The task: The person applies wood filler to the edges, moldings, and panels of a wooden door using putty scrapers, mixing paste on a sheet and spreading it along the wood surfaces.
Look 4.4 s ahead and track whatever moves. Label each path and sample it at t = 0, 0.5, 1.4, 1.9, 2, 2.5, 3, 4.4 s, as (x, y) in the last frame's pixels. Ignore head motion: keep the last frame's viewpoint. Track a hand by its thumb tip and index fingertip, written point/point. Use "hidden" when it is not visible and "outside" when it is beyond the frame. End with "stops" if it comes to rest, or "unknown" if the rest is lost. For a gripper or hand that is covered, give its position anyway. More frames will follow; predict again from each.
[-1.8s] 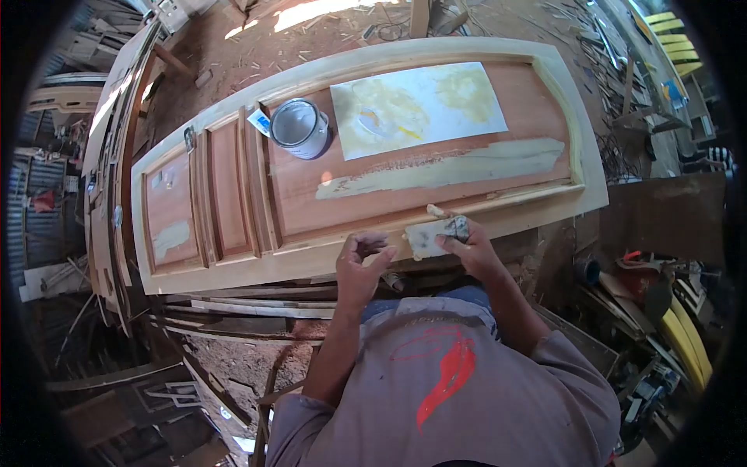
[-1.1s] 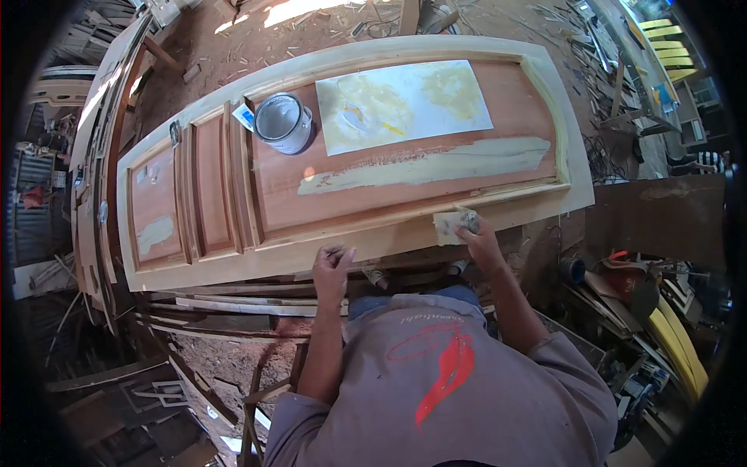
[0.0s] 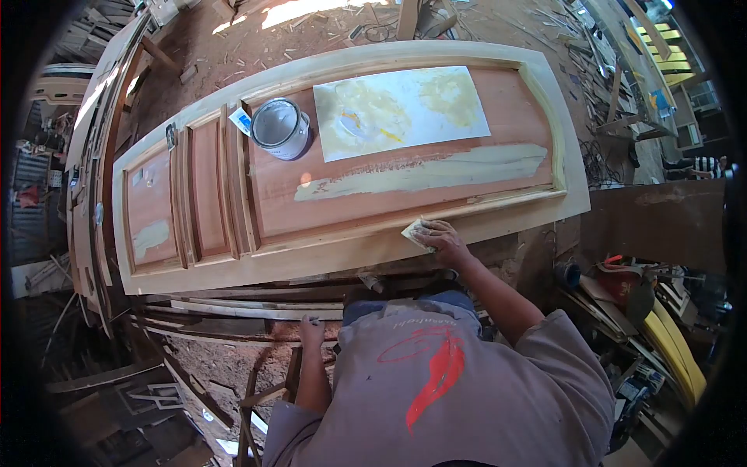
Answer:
putty-smeared flat scraper: (418, 233) (436, 223) (423, 236) (425, 237) (420, 234) (421, 230) (421, 229) (389, 222)
right hand: (430, 246)/(414, 234) (436, 223)/(437, 216) (433, 252)/(422, 234) (434, 250)/(421, 238) (433, 245)/(418, 233) (436, 240)/(417, 231) (438, 234)/(418, 229) (390, 228)/(383, 218)

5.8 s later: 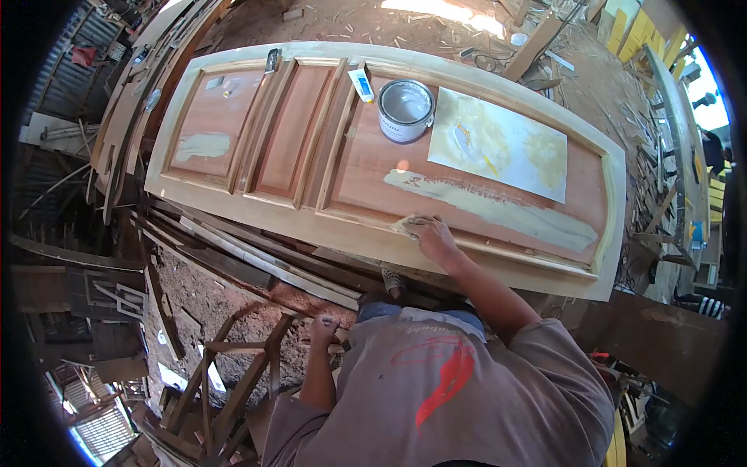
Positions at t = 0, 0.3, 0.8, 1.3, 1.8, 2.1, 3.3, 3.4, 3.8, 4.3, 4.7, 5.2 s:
putty-smeared flat scraper: (405, 226) (409, 231) (408, 231) hidden hidden hidden (581, 279) (580, 278) (574, 275) (565, 271) (558, 267) (586, 280)
left hand: (340, 320)/(331, 319) (341, 323)/(333, 322) (341, 323)/(332, 320) (340, 300)/(338, 311) (494, 270)/(481, 207) (537, 283)/(531, 233) (445, 314)/(431, 308) (440, 312)/(426, 308) (453, 301)/(440, 294) (419, 314)/(409, 310) (429, 289)/(420, 292) (509, 280)/(500, 276)
right hand: (420, 234)/(406, 226) (421, 237)/(410, 237) (420, 225)/(404, 226) (421, 235)/(413, 232) (437, 249)/(432, 234) (490, 261)/(490, 243) (585, 286)/(584, 282) (598, 285)/(598, 279) (575, 279)/(573, 276) (564, 273)/(562, 269) (559, 275)/(557, 268) (585, 283)/(586, 278)

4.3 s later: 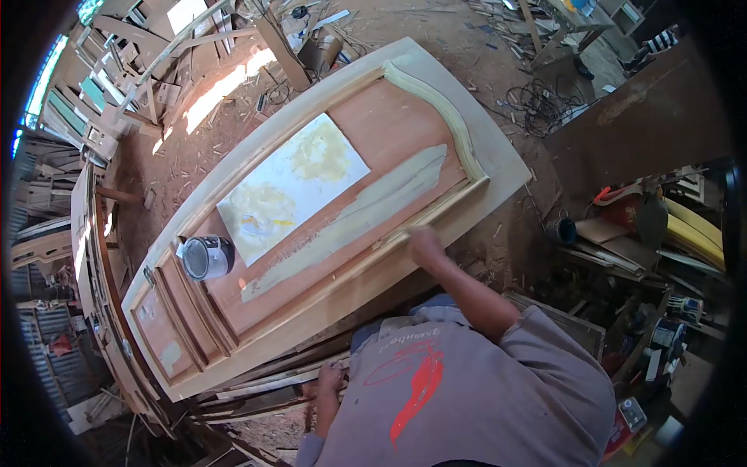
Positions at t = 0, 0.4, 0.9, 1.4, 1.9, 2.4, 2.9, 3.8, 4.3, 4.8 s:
putty-smeared flat scraper: (406, 240) (391, 249) (439, 224) (544, 173) (542, 135) (458, 106) (444, 119) (446, 126) (450, 143) (453, 154)
left hand: (342, 363)/(337, 363) (330, 343)/(328, 348) (359, 299)/(355, 299) (425, 263)/(378, 269) (424, 265)/(377, 269) (421, 262)/(384, 267) (439, 219)/(430, 237) stops
right hand: (412, 238)/(409, 236) (397, 255)/(392, 248) (440, 228)/(439, 221) (550, 175)/(548, 169) (549, 136)/(547, 128) (465, 101)/(456, 94) (447, 111)/(435, 110) (447, 118)/(438, 116) (449, 133)/(439, 130) (453, 146)/(442, 144)

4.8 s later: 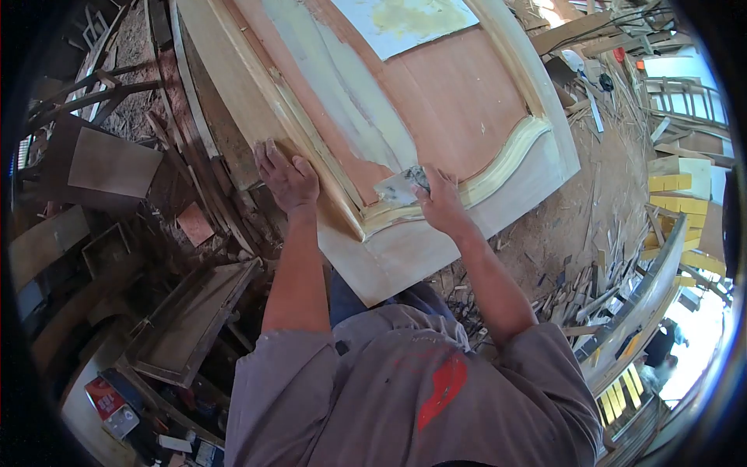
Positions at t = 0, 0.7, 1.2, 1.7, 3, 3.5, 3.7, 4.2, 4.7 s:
putty-smeared flat scraper: (400, 187) (377, 195) (371, 197) (440, 172) (453, 179) (473, 171) (488, 159) stops
right hand: (414, 188)/(419, 172) (393, 196)/(395, 175) (387, 198)/(389, 173) (453, 174)/(458, 163) (467, 182)/(472, 164) (487, 170)/(490, 153) (501, 162)/(507, 144) stops

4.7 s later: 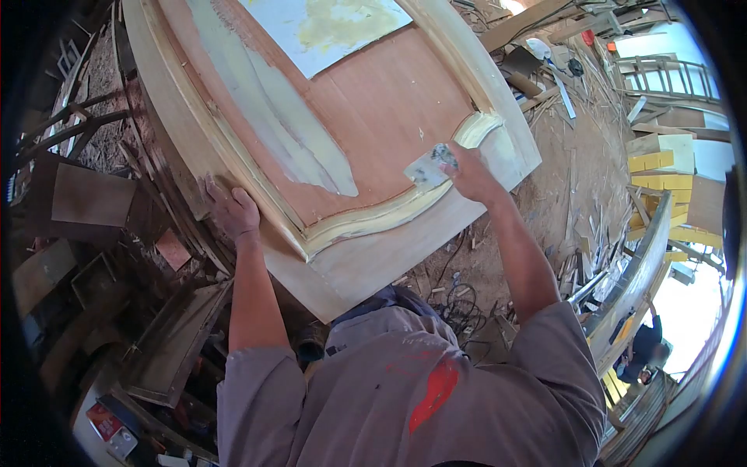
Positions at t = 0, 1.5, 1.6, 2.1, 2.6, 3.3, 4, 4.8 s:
putty-smeared flat scraper: (430, 167) (419, 176) (411, 177) (417, 181) (438, 175) (436, 173) (420, 180) (446, 170)
right hand: (441, 165)/(443, 147) (427, 176)/(431, 157) (421, 177)/(423, 159) (428, 185)/(427, 161) (447, 179)/(447, 161) (446, 177)/(450, 156) (429, 182)/(434, 163) (459, 176)/(466, 168)

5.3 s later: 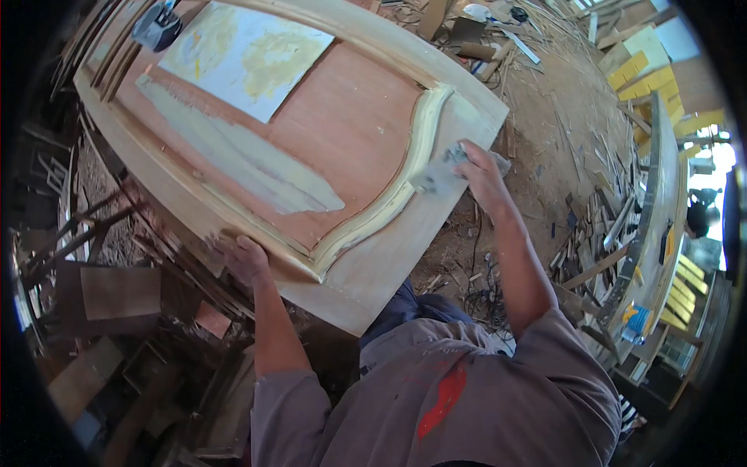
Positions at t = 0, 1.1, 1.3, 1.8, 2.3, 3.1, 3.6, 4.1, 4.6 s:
putty-smeared flat scraper: (441, 172) (366, 227) (344, 232) (332, 223) (330, 222) (359, 205) (363, 204) (386, 179) (392, 170)
left hand: (240, 239)/(216, 234) (299, 243)/(296, 235) (331, 241)/(331, 243) (321, 220)/(317, 217) (321, 222)/(317, 218) (351, 201)/(346, 197) (357, 198)/(350, 193) (379, 173)/(373, 170) (384, 163)/(378, 161)
right hand: (454, 167)/(446, 155) (368, 249)/(372, 235) (350, 260)/(354, 246) (445, 184)/(473, 183) (442, 181)/(471, 181) stops

